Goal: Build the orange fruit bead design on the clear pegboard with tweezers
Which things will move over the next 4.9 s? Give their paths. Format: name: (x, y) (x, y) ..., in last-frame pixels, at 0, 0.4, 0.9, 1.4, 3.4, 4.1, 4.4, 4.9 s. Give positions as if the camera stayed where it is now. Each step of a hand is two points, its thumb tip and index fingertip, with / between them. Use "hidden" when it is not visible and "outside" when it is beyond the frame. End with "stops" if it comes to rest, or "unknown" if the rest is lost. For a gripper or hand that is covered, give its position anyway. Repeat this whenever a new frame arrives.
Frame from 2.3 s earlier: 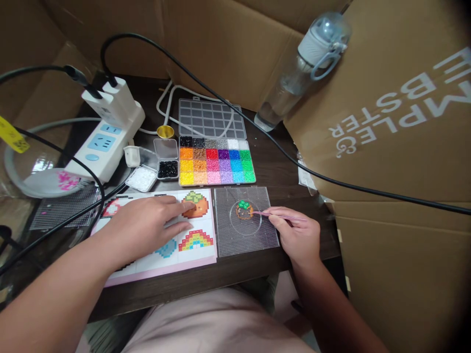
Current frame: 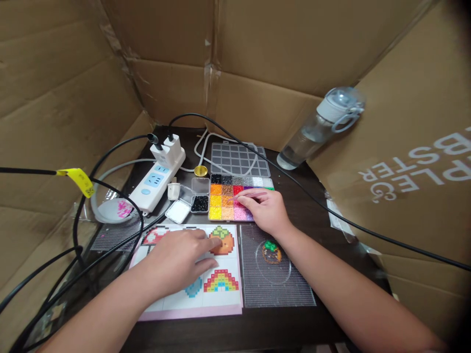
pink tweezers: (249, 196) (270, 197) (312, 257) (311, 267) (293, 204) (253, 197) stops
right hand: (238, 196)/(236, 200) (256, 197)/(252, 198) (304, 256)/(299, 256) (302, 263)/(298, 263) (281, 201)/(277, 202) (242, 196)/(240, 198) stops

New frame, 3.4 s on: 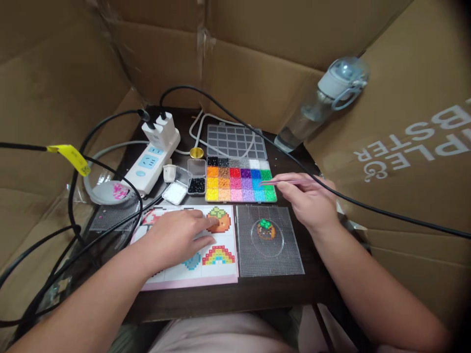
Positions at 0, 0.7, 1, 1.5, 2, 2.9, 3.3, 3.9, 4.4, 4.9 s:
pink tweezers: (288, 182) (250, 177) (247, 178) (248, 177) (262, 179) (302, 232) (300, 234) (301, 234) (294, 197) (254, 176)
right hand: (276, 180)/(273, 181) (239, 176)/(237, 178) (236, 178)/(233, 180) (237, 177)/(234, 181) (250, 179)/(247, 179) (295, 231)/(290, 231) (292, 233)/(286, 233) (292, 233)/(288, 234) (288, 194)/(284, 196) (243, 177)/(240, 180)

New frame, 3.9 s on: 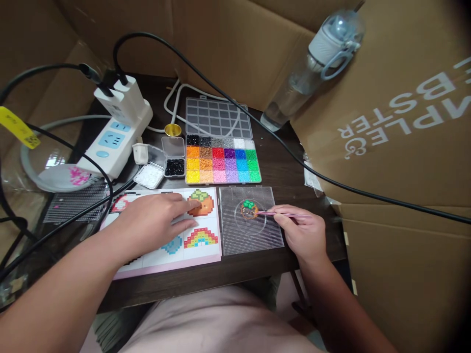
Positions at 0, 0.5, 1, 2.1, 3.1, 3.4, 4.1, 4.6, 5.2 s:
pink tweezers: (283, 213) (278, 176) (238, 156) (233, 156) (283, 213) (282, 213) (287, 201) (234, 153) (230, 155)
right hand: (275, 212)/(271, 213) (272, 173)/(268, 175) (226, 157)/(223, 160) (223, 158)/(220, 160) (274, 213)/(269, 215) (273, 214)/(268, 215) (281, 202)/(278, 202) (223, 154)/(220, 157) (220, 156)/(218, 159)

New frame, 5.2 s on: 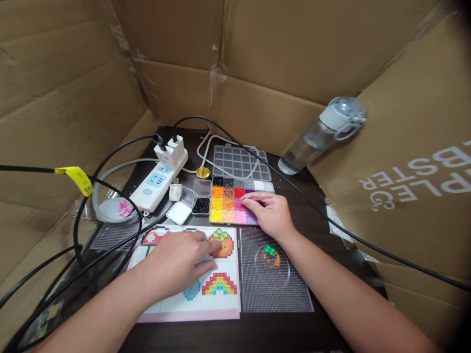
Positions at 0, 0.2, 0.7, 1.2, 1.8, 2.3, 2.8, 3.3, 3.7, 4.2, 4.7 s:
pink tweezers: (252, 199) (252, 200) (257, 198) (297, 236) (308, 266) (306, 267) (308, 266) stops
right hand: (243, 199)/(241, 201) (244, 198)/(241, 201) (247, 198)/(244, 199) (291, 236)/(286, 237) (299, 262)/(294, 265) (297, 263)/(292, 265) (298, 262)/(294, 263) stops

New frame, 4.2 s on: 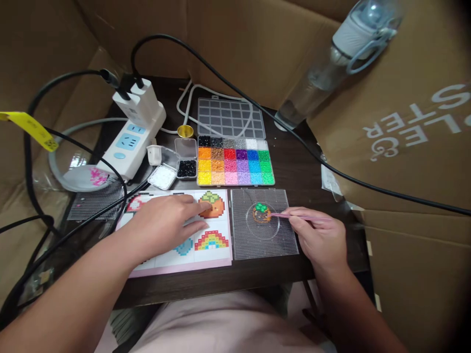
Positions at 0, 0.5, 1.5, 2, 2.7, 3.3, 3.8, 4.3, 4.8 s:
pink tweezers: (297, 217) (299, 217) (298, 216) (298, 216) (298, 216) (299, 216) (298, 217) (300, 213) (265, 158)
right hand: (289, 216)/(285, 216) (290, 216)/(287, 216) (290, 215)/(286, 215) (290, 216)/(287, 215) (290, 215)/(288, 216) (291, 215)/(288, 216) (290, 215)/(286, 217) (295, 214)/(291, 214) (255, 157)/(250, 160)

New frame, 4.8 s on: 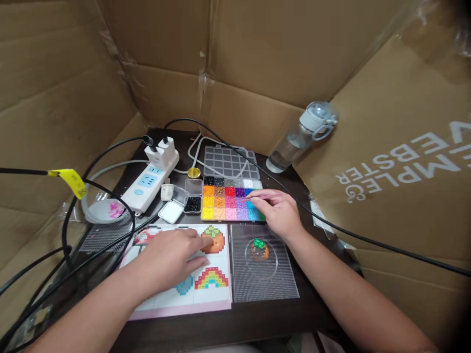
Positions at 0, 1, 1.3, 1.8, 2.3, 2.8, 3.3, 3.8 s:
pink tweezers: (260, 198) (242, 197) (242, 197) (252, 198) (288, 248) (286, 257) (287, 259) (298, 249)
right hand: (252, 197)/(247, 199) (233, 199)/(231, 201) (233, 198)/(231, 202) (242, 197)/(239, 199) (279, 247)/(274, 249) (278, 254)/(273, 258) (277, 256)/(272, 259) (294, 248)/(293, 246)

